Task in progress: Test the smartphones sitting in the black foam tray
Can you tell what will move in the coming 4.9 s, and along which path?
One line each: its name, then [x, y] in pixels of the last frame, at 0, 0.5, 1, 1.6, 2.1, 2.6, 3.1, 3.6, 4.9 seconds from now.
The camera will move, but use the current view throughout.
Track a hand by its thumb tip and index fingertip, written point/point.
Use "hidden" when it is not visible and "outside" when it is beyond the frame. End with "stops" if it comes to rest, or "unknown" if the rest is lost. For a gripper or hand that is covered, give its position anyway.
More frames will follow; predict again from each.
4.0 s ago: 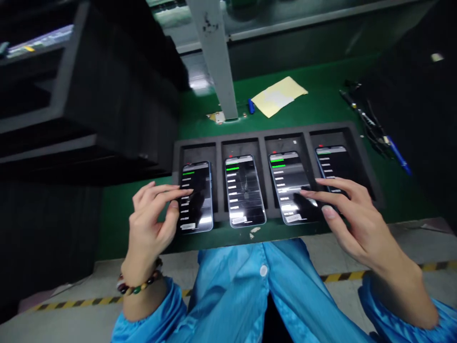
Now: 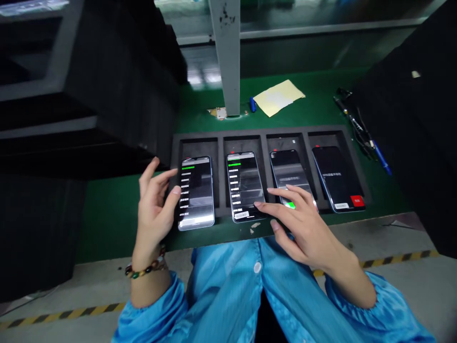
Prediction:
short black adapter cable: [357, 129] [357, 129] [344, 96] [355, 93] [383, 80] outside [380, 241] [365, 228] [379, 229]
right hand: [276, 221]/[257, 208] [380, 171]/[375, 147] [337, 107]/[349, 101] [347, 99]/[355, 93] [379, 76]/[375, 87] unknown

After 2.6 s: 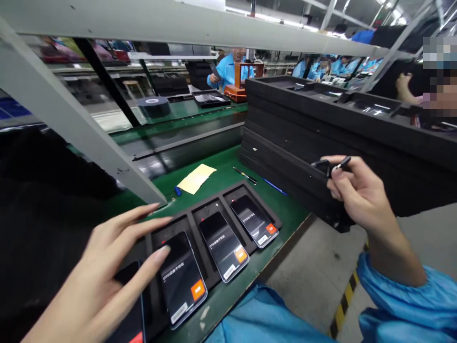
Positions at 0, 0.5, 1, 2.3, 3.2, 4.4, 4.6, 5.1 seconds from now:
short black adapter cable: [331, 167] [297, 254] [288, 247] [300, 241] [320, 249] [247, 276] [249, 273] [261, 288]
left hand: [161, 252]/[165, 224] [239, 199]/[237, 196] [249, 193]/[242, 201] [245, 189]/[241, 198] [228, 195]/[220, 205] [225, 207]/[213, 225] [221, 207]/[214, 224] [229, 267]/[230, 249]
right hand: [331, 170]/[323, 162] [301, 243]/[296, 255] [282, 252]/[277, 249] [310, 230]/[298, 245] [329, 237]/[316, 248] [249, 279]/[248, 284] [256, 269]/[247, 271] [259, 286]/[248, 259]

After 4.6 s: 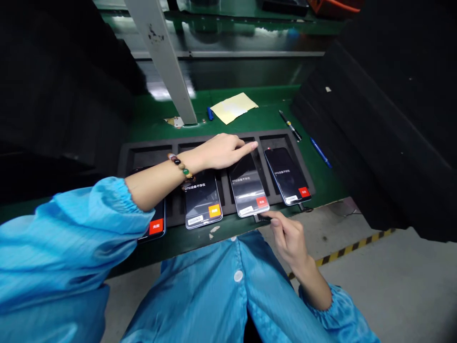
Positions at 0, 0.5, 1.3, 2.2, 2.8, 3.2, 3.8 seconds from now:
short black adapter cable: [266, 218] [271, 234] [280, 259] [222, 243] [211, 233] stops
left hand: [259, 145]/[241, 162] [260, 205]/[261, 190] [279, 263]/[275, 269] [211, 161]/[207, 151] [209, 153]/[210, 152] stops
right hand: [273, 218]/[261, 216] [268, 231]/[270, 207] [284, 270]/[275, 249] [224, 254]/[223, 248] [211, 242]/[215, 239] [217, 238]/[218, 239] [212, 237]/[218, 240]

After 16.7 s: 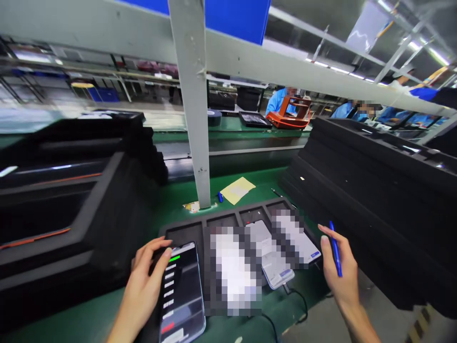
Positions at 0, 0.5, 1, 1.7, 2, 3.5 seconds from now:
blue pen: [335, 250] [293, 311] [308, 338] [283, 293] [282, 293] [323, 228]
left hand: [168, 248]/[169, 242] [172, 219]/[176, 219] [175, 217]/[180, 219] [172, 215]/[181, 219] stops
right hand: [321, 241]/[319, 230] [288, 305]/[284, 299] [288, 309]/[281, 304] [253, 279]/[272, 295] [252, 280]/[271, 295] [323, 225]/[313, 220]

